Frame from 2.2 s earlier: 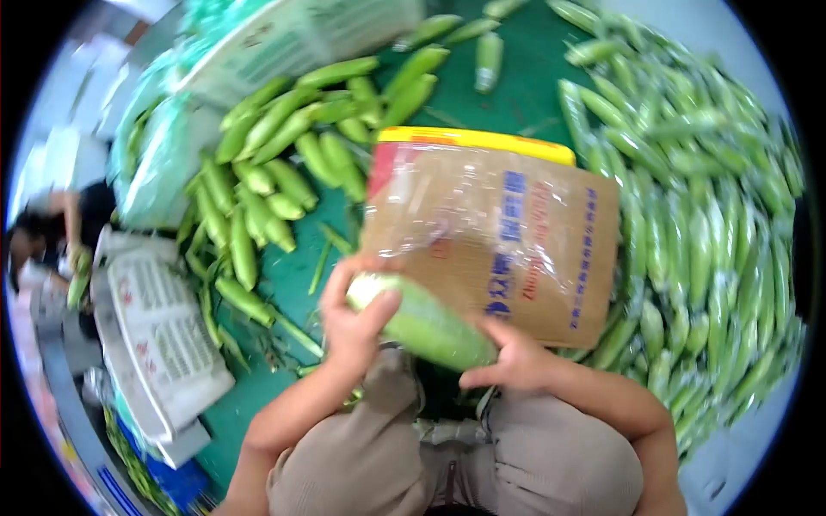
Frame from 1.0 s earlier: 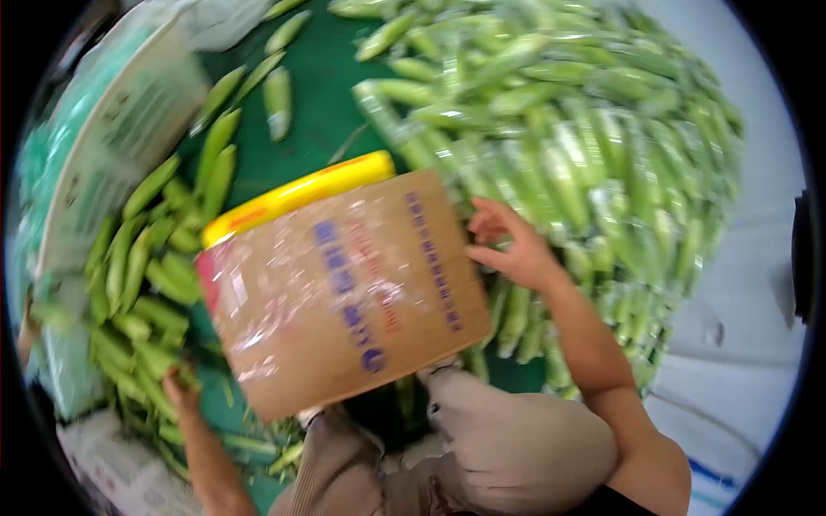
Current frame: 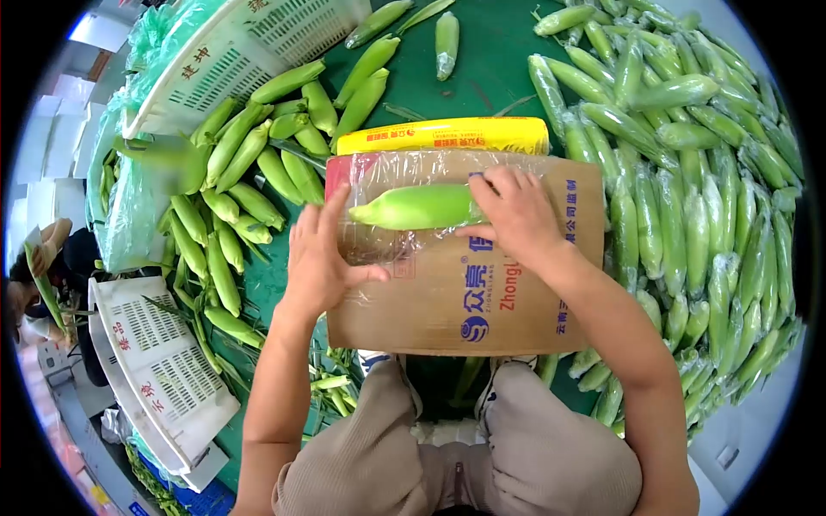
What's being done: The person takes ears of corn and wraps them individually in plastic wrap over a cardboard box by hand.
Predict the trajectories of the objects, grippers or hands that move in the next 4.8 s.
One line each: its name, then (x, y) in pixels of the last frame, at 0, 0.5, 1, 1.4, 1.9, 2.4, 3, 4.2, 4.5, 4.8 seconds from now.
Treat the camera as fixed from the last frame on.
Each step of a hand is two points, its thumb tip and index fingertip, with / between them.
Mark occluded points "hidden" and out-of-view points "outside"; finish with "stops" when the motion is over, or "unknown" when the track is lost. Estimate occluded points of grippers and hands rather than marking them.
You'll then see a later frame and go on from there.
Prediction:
green ear of corn: (419, 206) (434, 284) (444, 197) (481, 238) (477, 354) (463, 404) (444, 454) hidden hidden hidden
clear plastic wrap sheet: (419, 200) (435, 223) (403, 170) (425, 192) (441, 245) (427, 254) (426, 237) stops
left hand: (390, 266)/(351, 191) (360, 287)/(364, 270) (439, 143)/(427, 97) (436, 259)/(444, 216) (436, 388)/(447, 341) (426, 437)/(441, 404) (406, 475)/(444, 442) (275, 292)/(260, 294) (271, 317)/(261, 320) (310, 368)/(283, 347)
right hand: (465, 231)/(477, 186) (485, 309)/(492, 262) (465, 221)/(457, 168) (488, 221)/(464, 191) (459, 316)/(429, 274) (458, 317)/(428, 274) (458, 345)/(430, 308) (724, 143)/(734, 132) (612, 248)/(624, 213) (570, 299)/(579, 252)

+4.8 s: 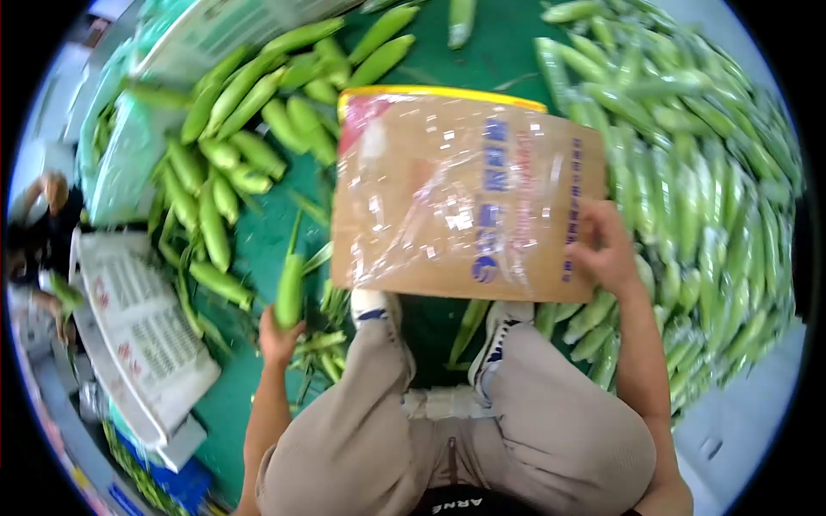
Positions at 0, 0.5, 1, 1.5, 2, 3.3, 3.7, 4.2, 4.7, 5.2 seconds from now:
green ear of corn: (290, 292) (499, 200) (451, 183) (465, 251) (490, 132) (375, 366) (612, 132) hidden hidden hidden
clear plastic wrap sheet: (445, 187) (457, 182) (436, 168) (446, 178) (460, 121) (452, 178) (421, 167) (431, 178) stops
left hand: (300, 325)/(272, 302) (439, 220)/(475, 171) (424, 225)/(406, 165) (399, 260)/(397, 235) (489, 135)/(484, 91) (285, 340)/(300, 326) (336, 189)/(322, 155) (251, 178)/(254, 191) (246, 213)/(248, 220) (286, 212)/(285, 185)
right hand: (576, 246)/(585, 199) (548, 254)/(543, 247) (485, 218)/(494, 172) (496, 278)/(489, 227) (483, 166)/(500, 112) (413, 386)/(392, 344) (627, 190)/(624, 177) (595, 196)/(610, 159) (574, 227)/(581, 186) (549, 246)/(538, 210)

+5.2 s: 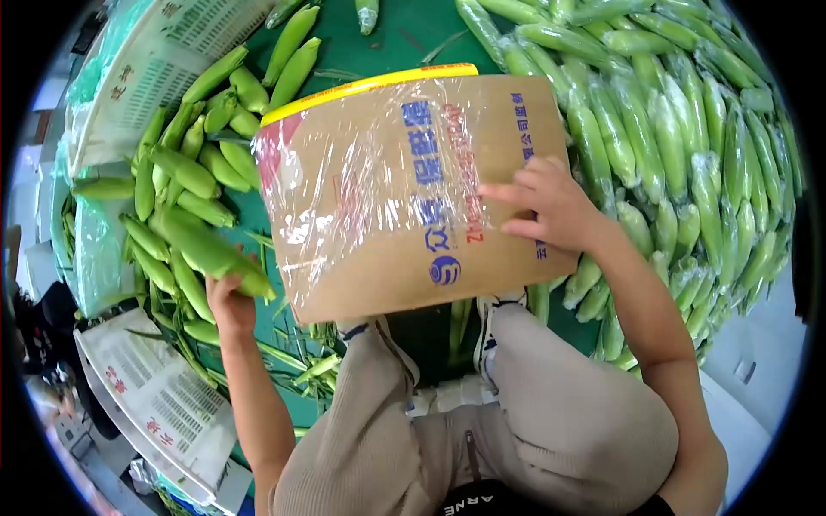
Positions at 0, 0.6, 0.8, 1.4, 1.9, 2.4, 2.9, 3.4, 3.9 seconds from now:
green ear of corn: (210, 250) (397, 168) (395, 170) (359, 160) (388, 255) (383, 126) (454, 347) (331, 329) hidden
clear plastic wrap sheet: (374, 187) (376, 178) (388, 165) (374, 168) (383, 164) (372, 119) (384, 197) (377, 168) (377, 168)
left hand: (235, 266)/(229, 237) (357, 201)/(379, 141) (352, 202)/(376, 142) (295, 249)/(287, 226) (420, 298)/(400, 245) (376, 147)/(376, 100) (420, 384)/(422, 340) (248, 310)/(257, 280) (208, 198)/(195, 201)
right hand: (513, 226)/(487, 190) (483, 211)/(476, 197) (507, 191)/(503, 176) (421, 192)/(413, 135) (437, 268)/(423, 211) (404, 140)/(391, 94) (386, 166)/(356, 132) (401, 378)/(376, 316) (687, 22)/(682, 14)

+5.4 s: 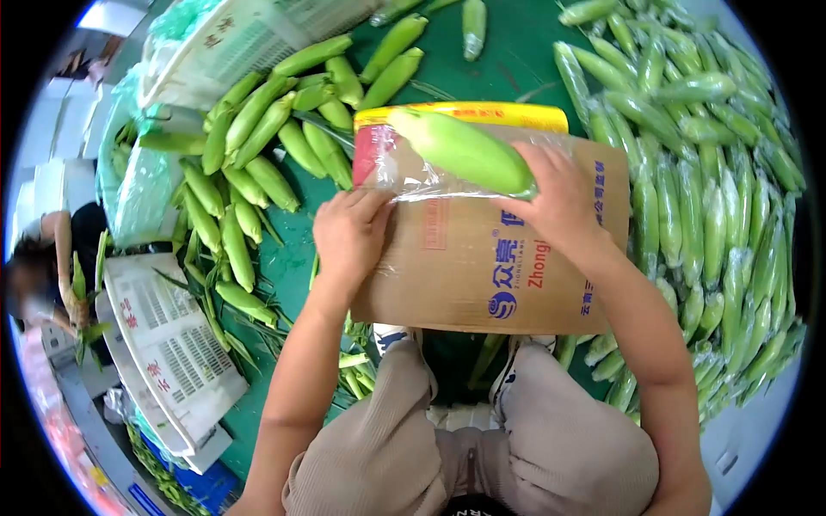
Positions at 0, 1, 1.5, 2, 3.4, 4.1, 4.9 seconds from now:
green ear of corn: (465, 151) (511, 170) (510, 356) (455, 371) hidden hidden hidden
green ear of corn: hidden (333, 243) (333, 243) (333, 243) (495, 181) (486, 181) (466, 126)
clear plastic wrap sheet: (452, 165) (451, 144) (470, 227) (503, 198) (484, 162) (466, 171) (454, 126)
left hand: (385, 209)/(385, 197) (490, 187)/(495, 147) (462, 375)/(474, 331) (377, 374)/(372, 327) (456, 199)/(491, 150) (361, 210)/(365, 191) (480, 145)/(496, 102)
right hand: (502, 204)/(516, 153) (526, 164)/(513, 138) (481, 202)/(458, 164) (464, 394)/(445, 336) (585, 207)/(585, 199) (520, 219)/(535, 170) (486, 157)/(495, 120)

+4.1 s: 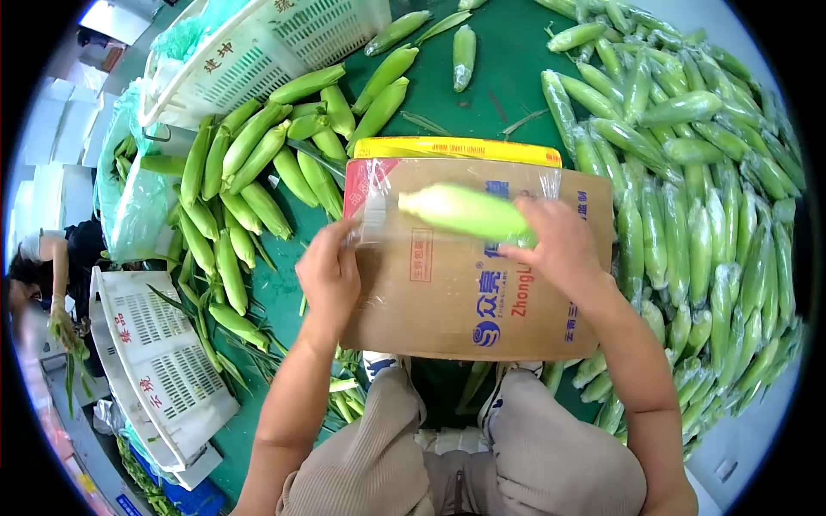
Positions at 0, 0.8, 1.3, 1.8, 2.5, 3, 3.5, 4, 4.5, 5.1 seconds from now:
green ear of corn: (470, 214) (449, 162) (485, 400) (404, 408) (476, 277) (713, 143) stops
green ear of corn: hidden hidden hidden hidden (335, 256) (342, 264) (323, 241) (509, 227) (473, 208) (445, 199)
clear plastic wrap sheet: (452, 204) (442, 158) (453, 249) (441, 219) (441, 219) (441, 219) (441, 219) (466, 212) (444, 193) (446, 197)
left hand: (350, 242)/(353, 225) (464, 180)/(479, 139) (446, 420)/(451, 386) (338, 394)/(342, 373) (456, 324)/(430, 270) (327, 282)/(317, 264) (330, 270)/(313, 252) (456, 247)/(468, 192) (460, 239)/(464, 196) (364, 250)/(360, 233)
right hand: (502, 251)/(517, 203) (469, 192)/(479, 154) (454, 253)/(432, 213) (446, 423)/(418, 378) (467, 354)/(468, 296) (672, 191)/(686, 179) (552, 291)/(540, 251) (549, 265)/(540, 252) (499, 185)/(508, 162) (482, 238)/(484, 187)

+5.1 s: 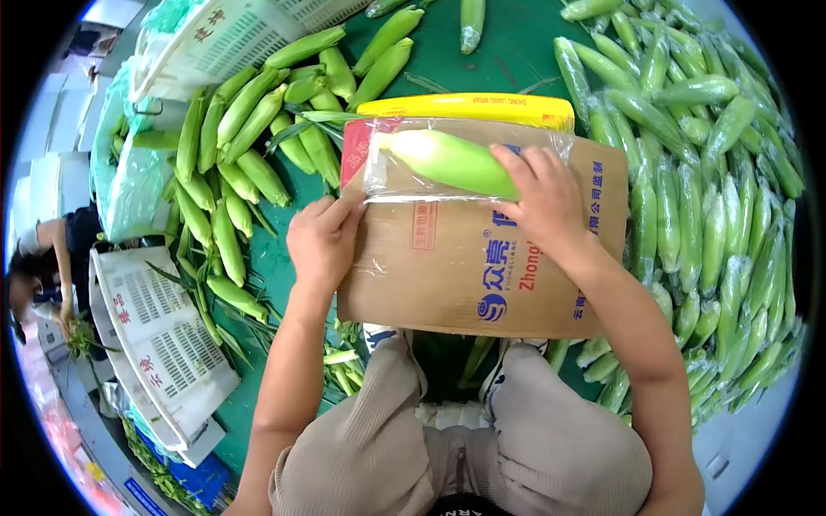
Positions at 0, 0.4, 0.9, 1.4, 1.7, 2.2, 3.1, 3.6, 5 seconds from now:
green ear of corn: (452, 161) (454, 290) (473, 144) (518, 253) (481, 396) (443, 385) (758, 176) hidden hidden
green ear of corn: hidden hidden hidden hidden hidden hidden (337, 120) (332, 126) (467, 133)
clear plastic wrap sheet: (452, 161) (455, 189) (460, 136) (462, 173) (446, 202) (448, 193) (448, 193) (448, 193) (436, 166)
left hand: (363, 216)/(358, 198) (418, 303)/(415, 279) (470, 151)/(489, 101) (456, 270)/(481, 228) (435, 414)/(453, 373) (401, 376)/(421, 357) (302, 170)/(287, 149) (343, 165)/(328, 159) (383, 217)/(371, 170)
right hand: (490, 206)/(494, 150) (488, 298)/(481, 246) (482, 184)/(491, 126) (462, 198)/(438, 156) (461, 233)/(436, 192) (474, 409)/(457, 382) (750, 167)/(747, 164) (617, 230)/(619, 217) (494, 186)/(514, 133)

